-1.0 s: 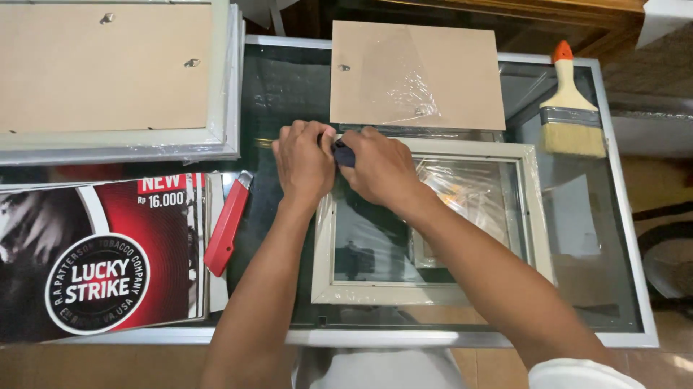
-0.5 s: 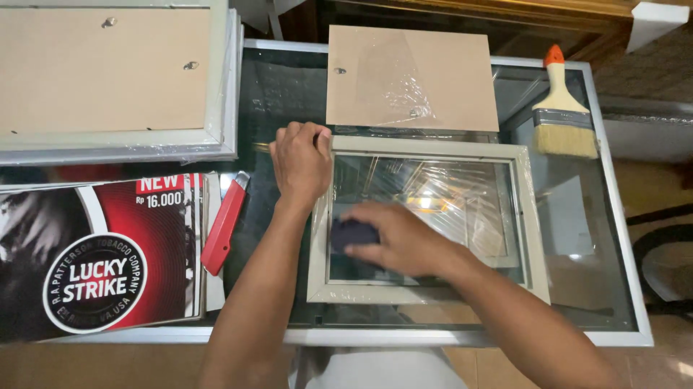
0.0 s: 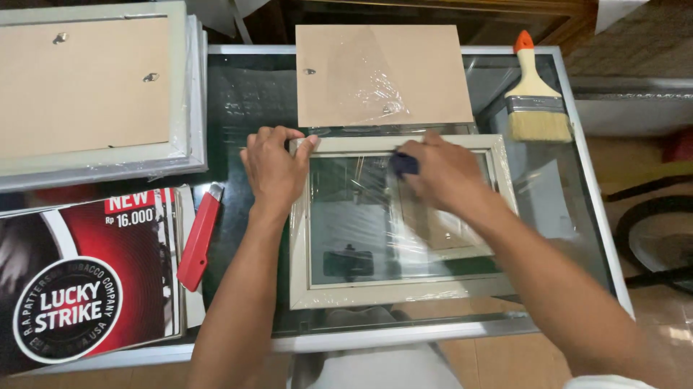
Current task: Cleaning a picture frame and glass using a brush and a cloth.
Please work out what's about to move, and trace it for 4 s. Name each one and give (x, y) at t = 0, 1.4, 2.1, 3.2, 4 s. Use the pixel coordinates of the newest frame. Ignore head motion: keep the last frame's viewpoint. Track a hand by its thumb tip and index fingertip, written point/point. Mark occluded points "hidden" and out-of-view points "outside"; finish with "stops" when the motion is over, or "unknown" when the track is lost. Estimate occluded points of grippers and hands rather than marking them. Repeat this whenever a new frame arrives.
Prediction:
dark blue cloth: (404, 164) (454, 220) (421, 194) (394, 171) (358, 255)
left hand: (314, 142)/(300, 142) (313, 142)/(299, 143) (312, 141)/(299, 142) (312, 138)/(301, 141) (283, 125)/(280, 118)
right hand: (411, 180)/(402, 157) (450, 231)/(460, 207) (417, 208)/(433, 186) (389, 182)/(402, 162) (350, 268)/(344, 232)

